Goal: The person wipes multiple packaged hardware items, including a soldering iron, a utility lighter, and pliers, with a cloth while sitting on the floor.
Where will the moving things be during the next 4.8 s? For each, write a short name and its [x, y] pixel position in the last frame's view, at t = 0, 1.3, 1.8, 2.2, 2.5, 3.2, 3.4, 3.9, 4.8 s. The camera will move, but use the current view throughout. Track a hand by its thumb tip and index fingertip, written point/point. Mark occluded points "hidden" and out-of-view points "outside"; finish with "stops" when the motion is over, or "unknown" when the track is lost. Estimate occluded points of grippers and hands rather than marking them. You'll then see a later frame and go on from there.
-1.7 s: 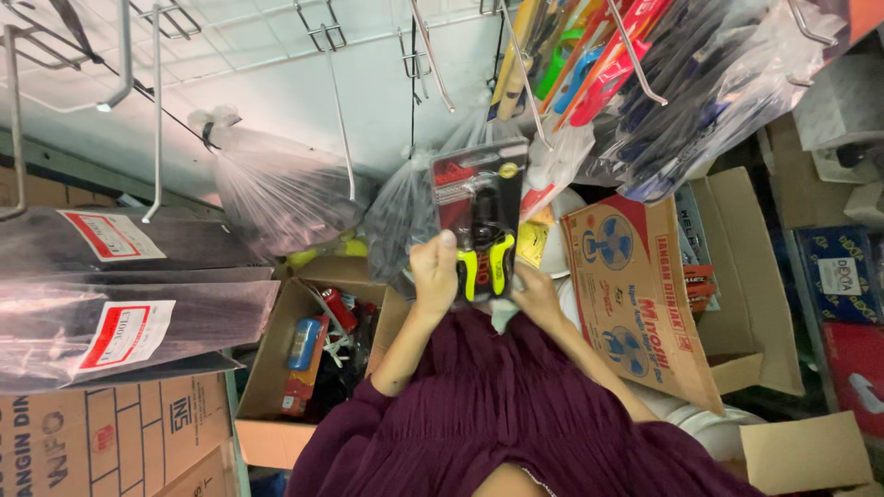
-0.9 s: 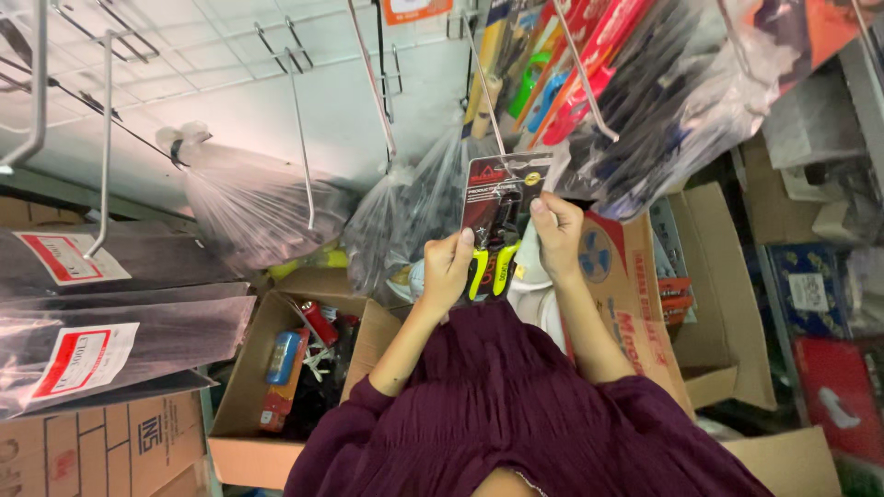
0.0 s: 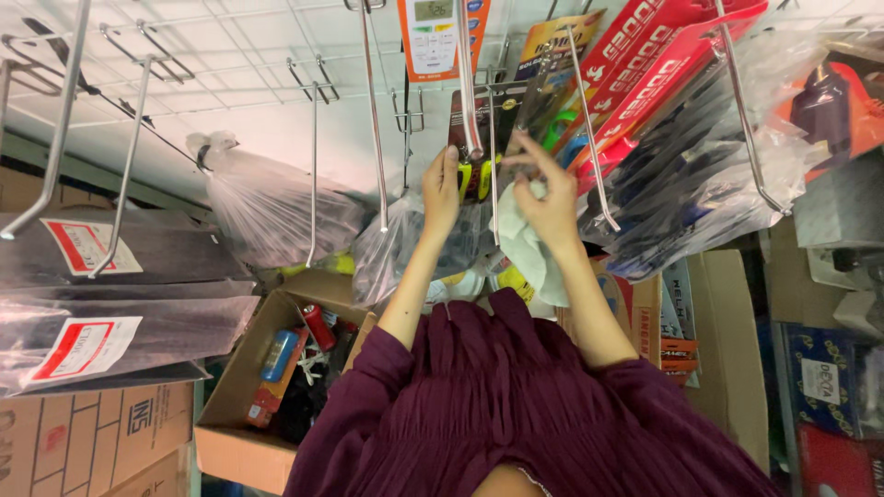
packaged yellow-handled pliers: [481, 142] [513, 178] stops
packaged yellow-handled pliers: hidden hidden hidden hidden [827, 487] [763, 457] [792, 464] outside outside
pale green wiping cloth: [528, 242] [505, 348] [645, 403] [818, 453] [758, 402] [704, 416] [726, 422] outside [749, 474]
left hand: [451, 151]/[463, 157] [492, 318]/[500, 307] [624, 418]/[637, 390] [739, 459]/[759, 444] [760, 463]/[775, 456] [760, 458]/[772, 451] [760, 458]/[772, 451] [766, 458]/[775, 423] [666, 420]/[676, 385]
right hand: [520, 176]/[520, 127] [519, 315]/[519, 293] [648, 404]/[682, 375] [807, 446]/[820, 436] [756, 414]/[761, 404] [702, 429]/[704, 412] [720, 429]/[723, 417] [877, 476]/outside [757, 476]/[779, 427]

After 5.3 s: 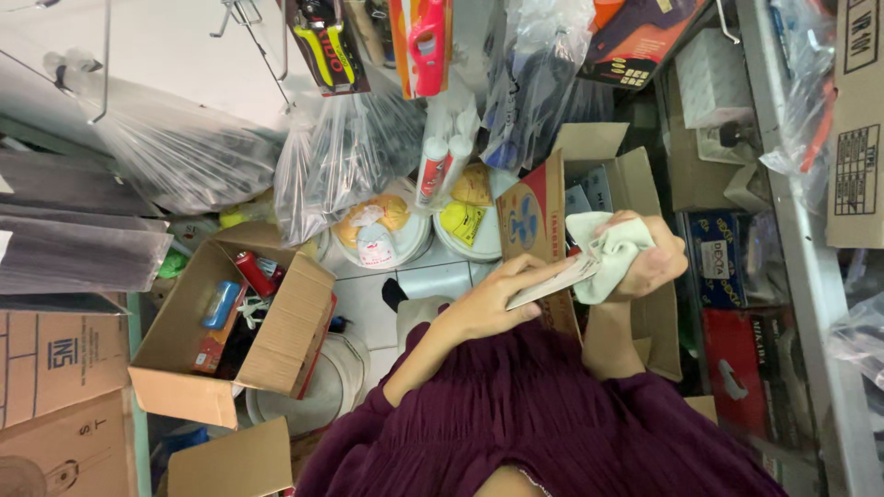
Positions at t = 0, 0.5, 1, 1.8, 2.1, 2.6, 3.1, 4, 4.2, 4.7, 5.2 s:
packaged yellow-handled pliers: [555, 280] [499, 224] [461, 240] [379, 242] [391, 238] [385, 244] [315, 252] [412, 274] [414, 270] [380, 254] [387, 229]
pale green wiping cloth: [608, 253] [622, 218] [500, 245] [481, 247] [520, 220] [475, 286] [517, 254] [483, 203] [503, 186] [572, 203] [398, 292]
left hand: [548, 316]/[569, 261] [500, 281]/[513, 222] [469, 280]/[472, 229] [360, 266]/[406, 212] [368, 251]/[405, 231] [396, 267]/[419, 273] [341, 271]/[373, 266] [449, 268]/[449, 281] [451, 280]/[468, 277] [402, 294]/[450, 256] [389, 284]/[419, 262]
right hand: [659, 262]/[613, 229] [706, 258]/[685, 181] [506, 273]/[506, 248] [495, 245]/[496, 229] [516, 203]/[519, 199] [471, 249]/[458, 234] [540, 210]/[527, 209] [476, 177]/[498, 163] [506, 158]/[519, 156] [556, 229]/[613, 228] [411, 279]/[422, 228]

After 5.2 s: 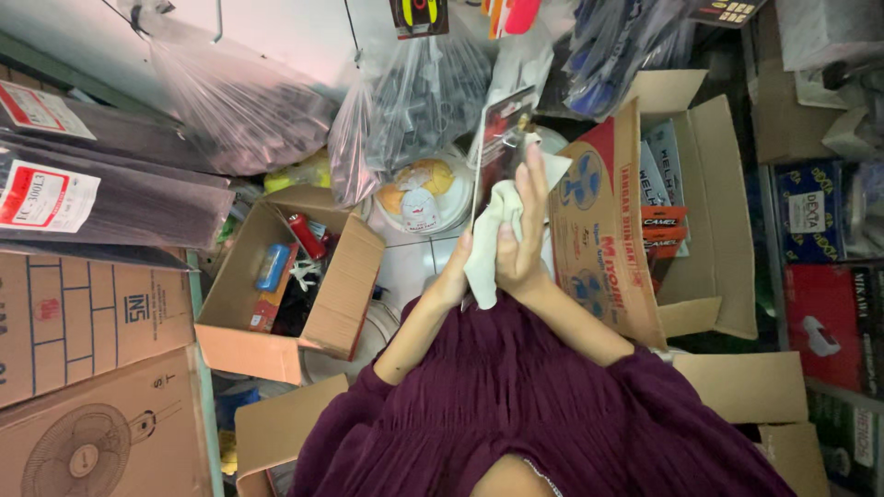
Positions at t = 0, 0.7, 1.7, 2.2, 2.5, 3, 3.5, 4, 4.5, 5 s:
packaged yellow-handled pliers: [500, 159] [514, 259] [368, 165] [447, 178] [399, 192] [395, 171] [446, 180] [463, 186] [470, 215] [524, 229]
pale green wiping cloth: [497, 232] [643, 197] [555, 268] [519, 215] [493, 246] [569, 252] [524, 246] [534, 283] [572, 262] [505, 308]
left hand: [466, 234]/[492, 214] [496, 299]/[517, 255] [376, 235]/[396, 211] [455, 256]/[466, 239] [410, 257]/[426, 262] [395, 235]/[415, 227] [440, 238]/[454, 249] [439, 231]/[448, 221] [463, 239]/[430, 198] [513, 279]/[520, 197]
right hand: [511, 219]/[525, 163] [721, 159]/[715, 123] [568, 274]/[572, 250] [491, 229]/[517, 201] [470, 265]/[491, 244] [573, 277]/[603, 228] [494, 280]/[502, 280] [516, 260]/[546, 210] [546, 241]/[552, 211] [515, 293]/[538, 242]

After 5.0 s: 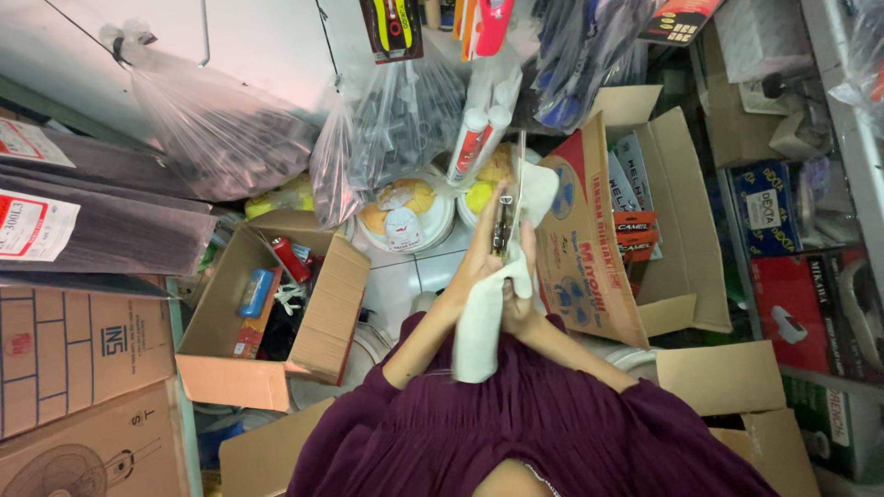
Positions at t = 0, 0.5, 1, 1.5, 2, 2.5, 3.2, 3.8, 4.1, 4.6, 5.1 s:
packaged yellow-handled pliers: [507, 214] [485, 310] [517, 256] [497, 264] [483, 243] [478, 227] [428, 211] [442, 223] [440, 236] [443, 226] [435, 160]
pale green wiping cloth: [495, 297] [543, 254] [678, 150] [507, 174] [501, 208] [618, 182] [557, 242] [515, 227] [524, 200] [484, 248] [444, 98]
left hand: [500, 260]/[502, 187] [523, 268]/[542, 244] [512, 261]/[541, 230] [487, 266]/[504, 224] [474, 265]/[494, 223] [442, 241]/[492, 196] [389, 224]/[437, 171] [451, 262]/[462, 190] [435, 263]/[450, 198] [454, 250]/[444, 203] [436, 181]/[404, 130]
right hand: [503, 281]/[521, 232] [574, 208]/[563, 183] [715, 147]/[772, 124] [492, 212]/[512, 171] [493, 253]/[503, 231] [660, 223]/[662, 202] [579, 266]/[567, 240] [494, 266]/[500, 232] [551, 197]/[538, 177] [475, 284]/[486, 229] [441, 151]/[466, 118]

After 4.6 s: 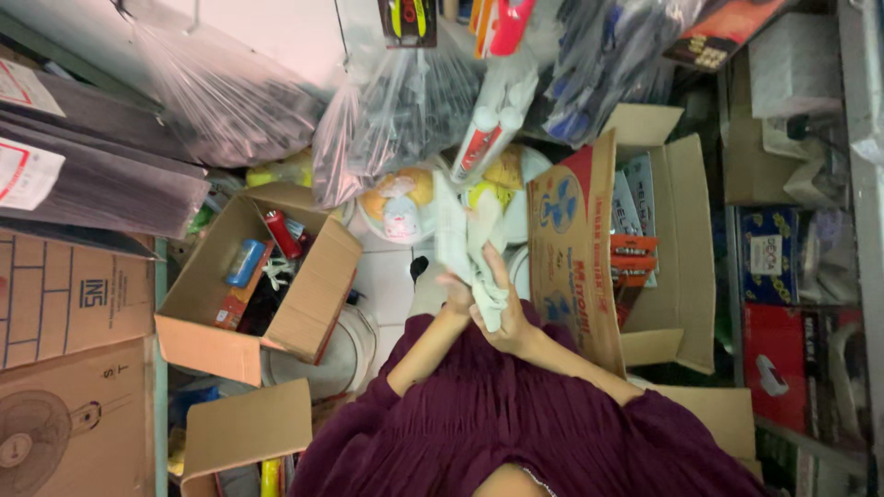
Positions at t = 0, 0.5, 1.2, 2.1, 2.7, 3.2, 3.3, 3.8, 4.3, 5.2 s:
packaged yellow-handled pliers: [450, 235] [448, 164] [388, 95] outside outside outside stops
packaged yellow-handled pliers: hidden hidden hidden hidden hidden hidden hidden [659, 263] [604, 279] [647, 251]
pale green wiping cloth: [486, 269] [467, 114] [422, 77] [383, 20] [383, 8] [457, 135] [483, 170] [678, 251] [642, 320] [678, 274]
left hand: [455, 267]/[453, 215] [447, 196]/[422, 138] [380, 116]/[322, 42] outside outside [387, 87]/[388, 52] [427, 120]/[434, 95] [593, 231]/[609, 217] [614, 261]/[631, 248] [594, 243]/[606, 217]
right hand: [472, 305]/[491, 250] [456, 168]/[486, 137] [387, 50]/[396, 56] outside outside [449, 106]/[453, 80] [474, 141]/[475, 120] [693, 227]/[687, 224] [589, 283]/[599, 270] [652, 243]/[659, 241]

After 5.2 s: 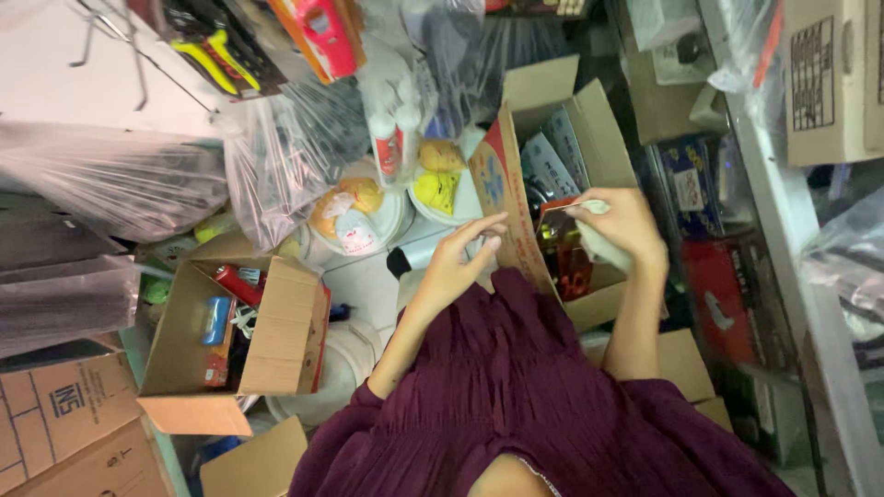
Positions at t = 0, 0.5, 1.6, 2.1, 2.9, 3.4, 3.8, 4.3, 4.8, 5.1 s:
packaged yellow-handled pliers: [558, 232] [480, 215] [469, 239] [430, 274] [325, 202] [407, 250] [410, 237] [383, 238] [358, 243] [348, 248]
pale green wiping cloth: [602, 235] [532, 188] [511, 138] [420, 188] [456, 221] [413, 180] [493, 185] [406, 235] [433, 270] [458, 268]
left hand: [500, 245]/[505, 213] [456, 232]/[499, 220] [463, 285]/[478, 217] [425, 248]/[430, 211] [348, 248]/[378, 204] [428, 270]/[431, 205] [402, 248]/[443, 229] [390, 246]/[402, 227] [350, 258]/[378, 268] [328, 247]/[356, 220]
right hand: [570, 212]/[577, 206] [573, 120]/[574, 120] [556, 123]/[582, 72] [414, 251]/[409, 217] [458, 245]/[461, 204] [427, 202]/[426, 146] [470, 205]/[477, 142] [426, 252]/[412, 230] [445, 280]/[432, 273] [481, 259]/[465, 256]

